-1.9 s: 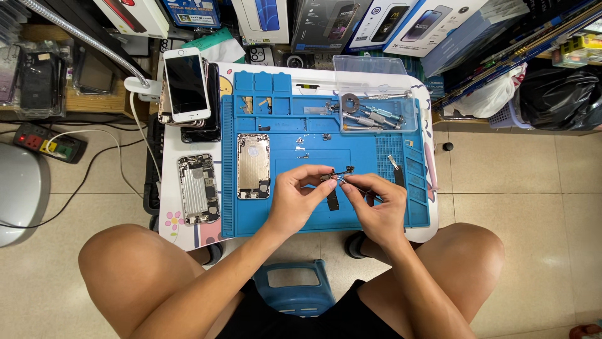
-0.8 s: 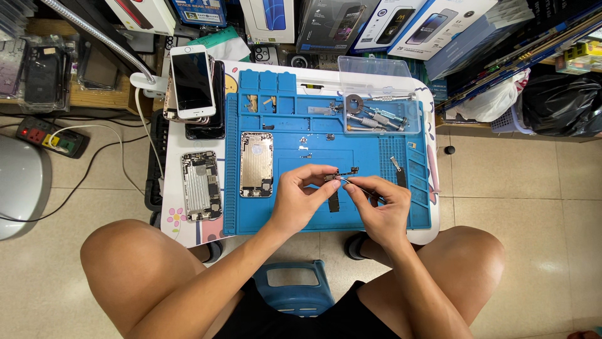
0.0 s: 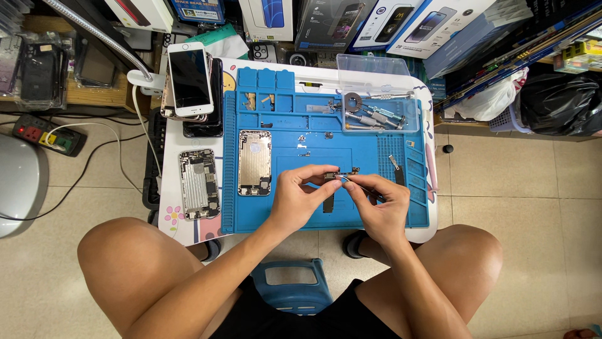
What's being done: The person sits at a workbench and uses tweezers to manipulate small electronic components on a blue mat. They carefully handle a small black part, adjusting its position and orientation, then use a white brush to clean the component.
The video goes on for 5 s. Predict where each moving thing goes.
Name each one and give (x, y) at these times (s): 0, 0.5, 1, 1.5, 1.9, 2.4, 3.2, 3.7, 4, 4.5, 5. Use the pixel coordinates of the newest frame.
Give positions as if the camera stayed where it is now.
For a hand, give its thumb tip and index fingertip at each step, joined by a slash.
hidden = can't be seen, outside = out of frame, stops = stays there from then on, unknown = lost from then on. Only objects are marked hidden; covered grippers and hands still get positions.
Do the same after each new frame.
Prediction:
small black phone logic board: (330, 186) (329, 186) (328, 182) (330, 186) (330, 186) (329, 185) (331, 186) (330, 188) (326, 188) (319, 186) (316, 187)
metal tweezers: (364, 188) (362, 190) (363, 188) (361, 189) (361, 190) (360, 190) (362, 191) (360, 191) (355, 191) (349, 190) (346, 191)
left hand: (339, 184)/(338, 168) (337, 181)/(336, 169) (334, 177)/(335, 167) (337, 181)/(339, 172) (336, 181)/(338, 173) (335, 181)/(338, 172) (333, 179)/(336, 174) (331, 178)/(332, 174) (328, 181)/(329, 175) (322, 184)/(322, 172) (319, 185)/(318, 172)
right hand: (347, 180)/(346, 177) (345, 181)/(344, 179) (348, 182)/(348, 177) (344, 184)/(345, 180) (344, 184)/(345, 181) (343, 183)/(344, 182) (343, 185)/(344, 180) (342, 184)/(335, 185) (337, 183)/(332, 189) (331, 182)/(325, 183) (328, 183)/(321, 184)

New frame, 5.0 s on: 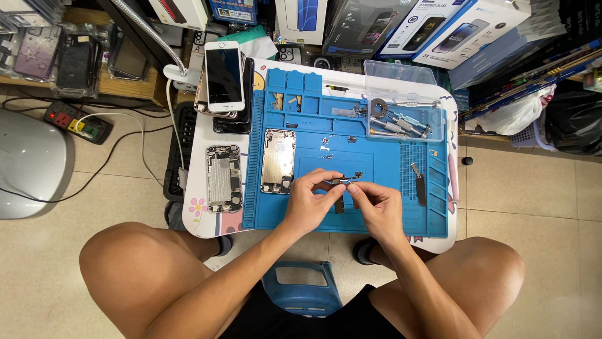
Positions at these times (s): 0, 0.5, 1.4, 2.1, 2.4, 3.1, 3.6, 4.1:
metal tweezers: (369, 195) (370, 197) (374, 197) (377, 200) stops
left hand: (342, 187)/(342, 175) (344, 185)/(345, 176) (346, 186)/(347, 176) (349, 184)/(351, 179) (352, 183)/(354, 177) (350, 187)/(353, 182) (354, 185)/(352, 171) (354, 188)/(355, 176)
right hand: (351, 186)/(344, 187) (352, 188)/(346, 186) (354, 187)/(347, 184) (357, 189)/(351, 185) (361, 186)/(353, 184) stops

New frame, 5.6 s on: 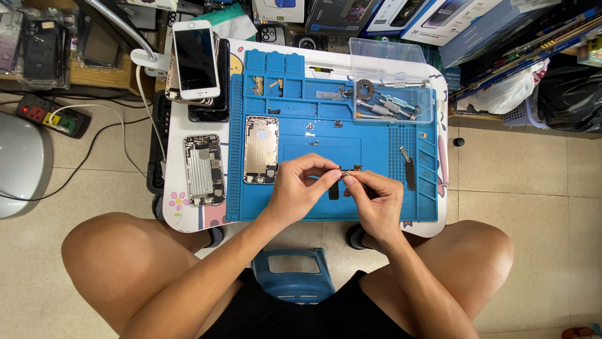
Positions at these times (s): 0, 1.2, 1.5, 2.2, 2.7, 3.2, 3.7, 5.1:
small black phone logic board: (334, 181) (338, 177) (342, 176) stops
left hand: (338, 173)/(340, 166) (338, 169)/(341, 165) (340, 169)/(343, 166) (344, 171)/(348, 169) (347, 174)/(351, 171) stops
right hand: (345, 176)/(339, 174) (347, 172)/(342, 173) (350, 172)/(343, 174) (355, 173)/(350, 178) (355, 174)/(356, 186) (353, 174)/(356, 187) (356, 171)/(357, 184) (353, 175)/(349, 183)

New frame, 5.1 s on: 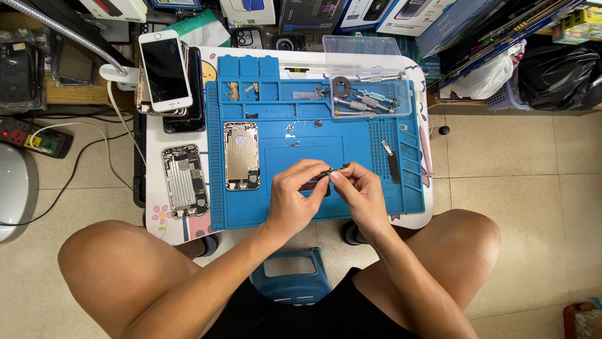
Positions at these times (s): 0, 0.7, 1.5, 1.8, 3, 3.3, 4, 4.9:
left hand: (326, 176)/(332, 169) (326, 176)/(331, 173) (325, 177)/(330, 173) (326, 177)/(328, 173) (326, 177)/(330, 171) (327, 177)/(329, 169) (323, 169)/(321, 158) (323, 169)/(325, 160)
right hand: (333, 173)/(330, 182) (329, 173)/(330, 184) (327, 175)/(329, 186) (326, 175)/(329, 186) (329, 173)/(330, 185) (329, 172)/(329, 183) (328, 180)/(332, 179) (326, 184)/(330, 184)

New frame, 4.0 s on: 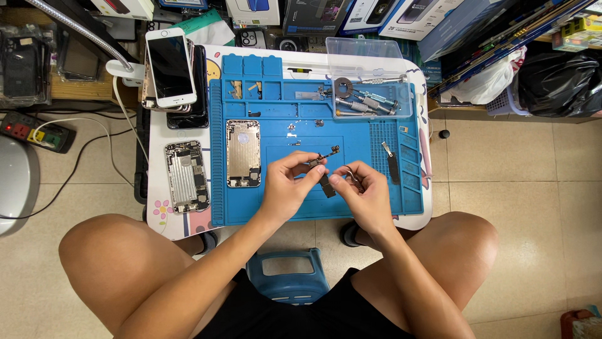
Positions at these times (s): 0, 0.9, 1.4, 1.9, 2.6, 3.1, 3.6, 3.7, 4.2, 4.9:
metal tweezers: (356, 181) (353, 188) (351, 188) (347, 186) (347, 186) (348, 189) (344, 188) stops
left hand: (324, 168)/(322, 157) (323, 168)/(326, 158) (327, 175)/(325, 158) (328, 178)/(323, 151) (328, 180)/(323, 153) (333, 177)/(327, 160) (328, 172)/(324, 159) (328, 171)/(323, 159) (320, 162)/(321, 156) (315, 158)/(319, 159)
right hand: (328, 179)/(332, 179) (327, 183)/(331, 182) (326, 184)/(328, 185) (327, 189)/(326, 195) (323, 190)/(326, 195) (326, 180)/(327, 181) (326, 180)/(327, 181) (327, 179)/(326, 180) (321, 178)/(322, 179) (319, 177)/(321, 178)

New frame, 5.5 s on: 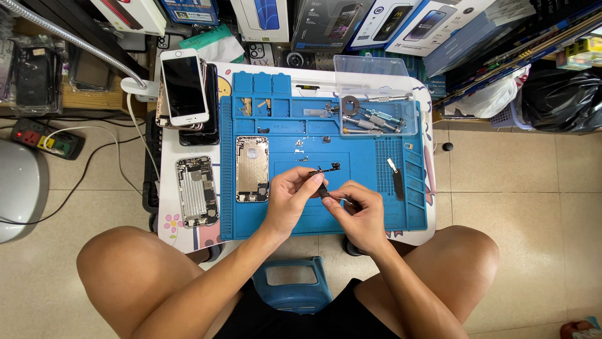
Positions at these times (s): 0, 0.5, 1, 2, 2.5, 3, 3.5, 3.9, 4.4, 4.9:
small black phone logic board: (320, 184) (310, 173) (315, 175) (326, 183) (329, 191) (329, 195) (320, 191) (314, 192) stops
metal tweezers: (350, 202) (350, 199) (349, 198) (395, 187) (388, 185) (383, 190) stops
white and pink toothbrush: (429, 159) (429, 159) (429, 159) (429, 159) (429, 159) (428, 147) (443, 148) (350, 212) (352, 205) (344, 204)
left hand: (322, 176)/(326, 177) (317, 168)/(314, 157) (322, 173)/(316, 158) (328, 187)/(327, 176) (328, 198)/(328, 185) (326, 203)/(326, 188) (310, 195)/(317, 187) (306, 195)/(313, 190) stops
right hand: (324, 197)/(326, 199) (326, 196)/(325, 194) (327, 194)/(326, 194) (392, 178)/(387, 174) (382, 174)/(381, 168) (418, 155)/(419, 152) (450, 158)/(446, 158) (355, 228)/(352, 213) (357, 221)/(355, 206) (350, 220)/(346, 207)

